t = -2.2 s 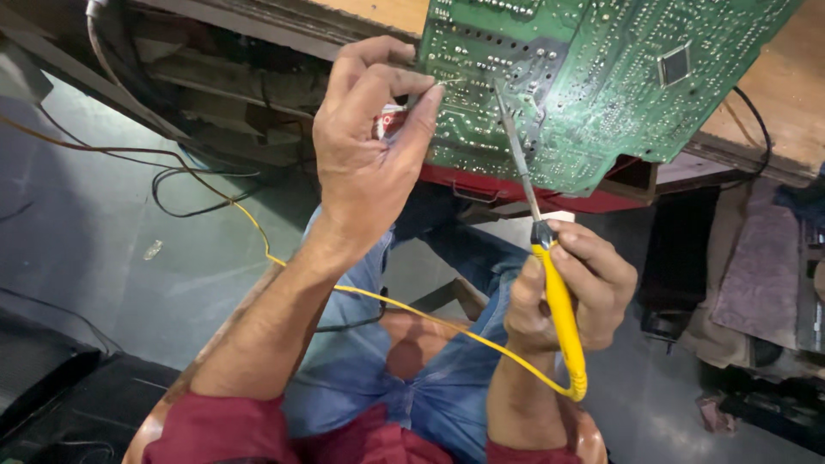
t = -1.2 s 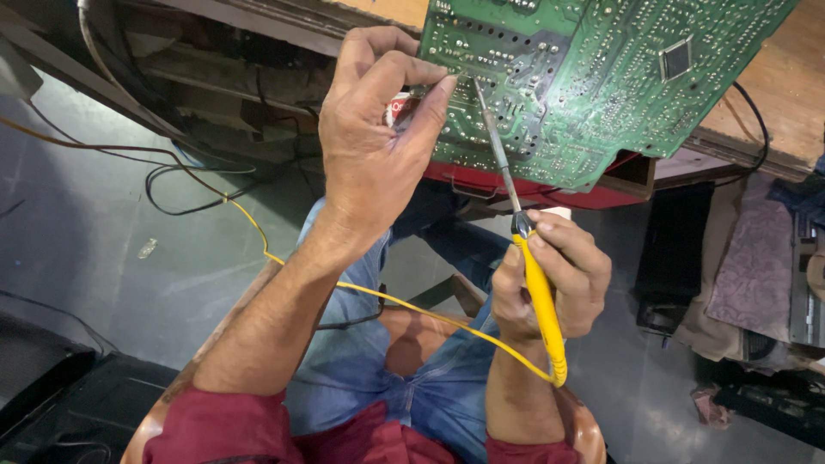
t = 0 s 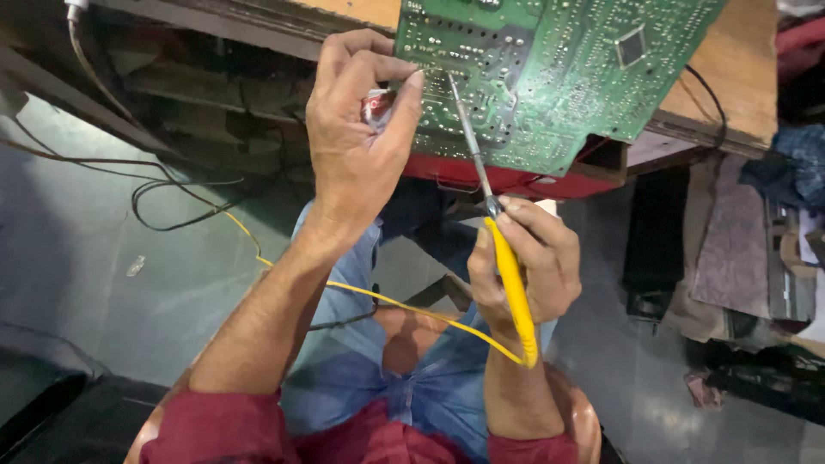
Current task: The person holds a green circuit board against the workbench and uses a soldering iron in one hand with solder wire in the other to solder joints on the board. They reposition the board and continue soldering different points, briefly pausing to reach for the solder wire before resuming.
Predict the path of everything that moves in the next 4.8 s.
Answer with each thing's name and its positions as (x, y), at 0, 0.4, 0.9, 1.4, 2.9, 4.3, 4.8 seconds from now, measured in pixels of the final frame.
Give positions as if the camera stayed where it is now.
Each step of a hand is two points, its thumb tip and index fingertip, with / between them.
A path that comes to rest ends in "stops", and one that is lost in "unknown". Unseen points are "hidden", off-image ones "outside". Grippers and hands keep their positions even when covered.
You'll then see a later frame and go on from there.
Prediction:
yellow soldering iron: (496, 226) (489, 213) stops
solder wire spool with red and white label: (376, 107) (382, 94) (383, 83) stops
green circuit board: (544, 70) (539, 71) (538, 84) stops
left hand: (415, 82)/(406, 73) (416, 73)/(410, 62) (421, 61)/(412, 51) (424, 62)/(415, 53) stops
right hand: (485, 224)/(504, 218) (478, 217)/(496, 204) (474, 204)/(489, 193) (477, 208)/(493, 197) stops

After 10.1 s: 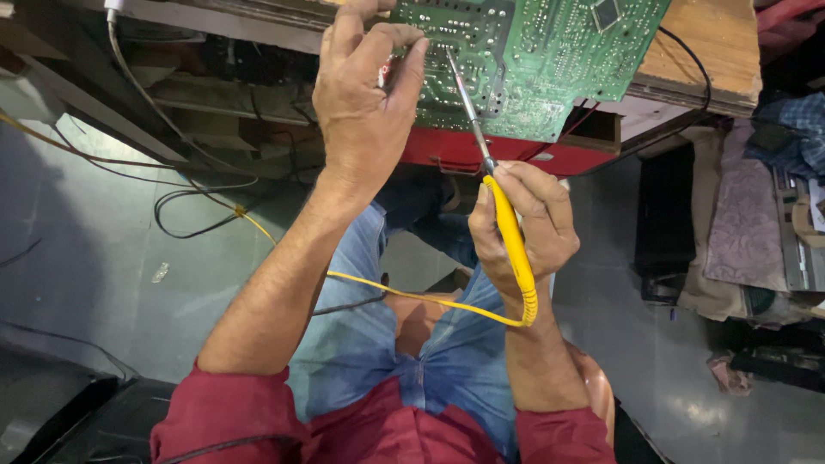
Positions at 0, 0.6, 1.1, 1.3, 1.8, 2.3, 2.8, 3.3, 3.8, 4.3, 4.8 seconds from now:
yellow soldering iron: (494, 186) (495, 183) (500, 184) (498, 184) (498, 182) (498, 183) (502, 196) (506, 193) (497, 186) (498, 173) (504, 165)
right hand: (487, 185)/(499, 173) (488, 183)/(501, 170) (492, 181)/(506, 167) (491, 183)/(505, 169) (492, 184)/(505, 171) (493, 182)/(506, 169) (497, 194)/(510, 182) (501, 192)/(514, 180) (490, 186)/(503, 170) (492, 171)/(505, 158) (496, 163)/(511, 147)

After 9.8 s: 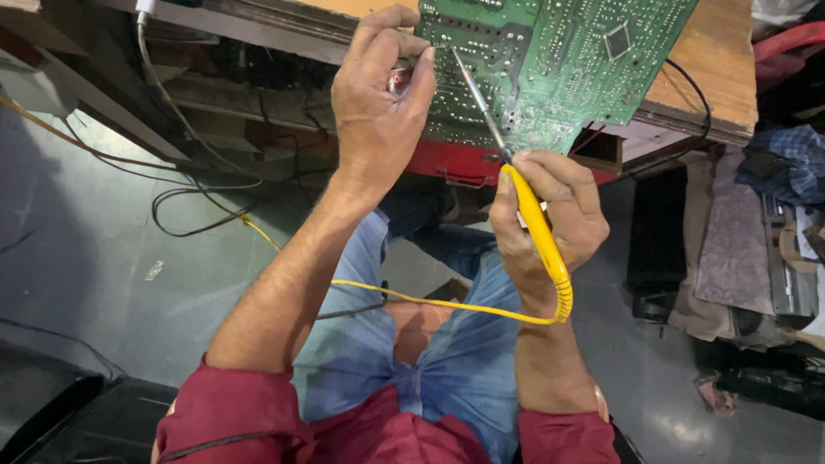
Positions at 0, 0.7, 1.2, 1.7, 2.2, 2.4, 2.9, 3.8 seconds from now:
yellow soldering iron: (513, 174) (514, 175) (505, 177) (514, 176) (506, 181) (510, 184) (515, 180) (513, 221)
left hand: (429, 56)/(421, 49) (428, 56)/(423, 51) (431, 56)/(425, 48) (433, 55)/(426, 49) (429, 58)/(424, 52) (429, 58)/(424, 53) (424, 61)/(418, 57) (429, 78)/(422, 77)
right hand: (503, 172)/(518, 159) (505, 174)/(518, 159) (498, 175)/(510, 159) (505, 178)/(520, 161) (502, 181)/(512, 164) (503, 184)/(516, 169) (509, 181)/(523, 166) (498, 226)/(522, 209)

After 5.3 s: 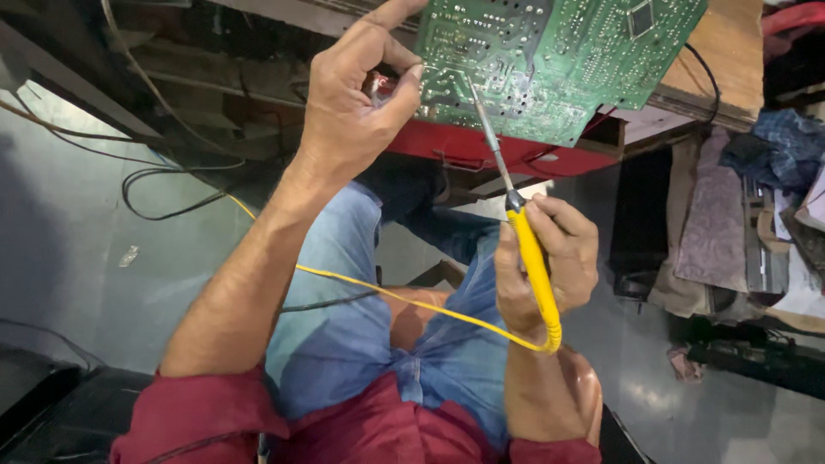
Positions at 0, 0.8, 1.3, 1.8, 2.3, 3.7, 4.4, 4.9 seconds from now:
yellow soldering iron: (518, 217) (500, 207) (499, 207) (504, 215) (521, 220) (538, 249) (596, 320) (603, 253)
solder wire spool with red and white label: (379, 86) (385, 88) (385, 89) (385, 88) (385, 89) (359, 81) (380, 42) (366, 62)
green circuit board: (552, 62) (553, 66) (553, 65) (552, 63) (550, 67) (520, 71) (504, 73) (505, 60)
left hand: (413, 73)/(404, 73) (425, 73)/(414, 71) (425, 72)/(417, 72) (424, 73)/(417, 73) (421, 74)/(408, 69) (399, 69)/(387, 72) (427, 31)/(426, 22) (403, 47)/(394, 44)
right hand: (506, 222)/(530, 208) (489, 209)/(500, 197) (489, 206)/(498, 192) (493, 219)/(504, 203) (512, 225)/(533, 209) (537, 259)/(547, 237) (596, 330)/(610, 308) (606, 263)/(615, 243)

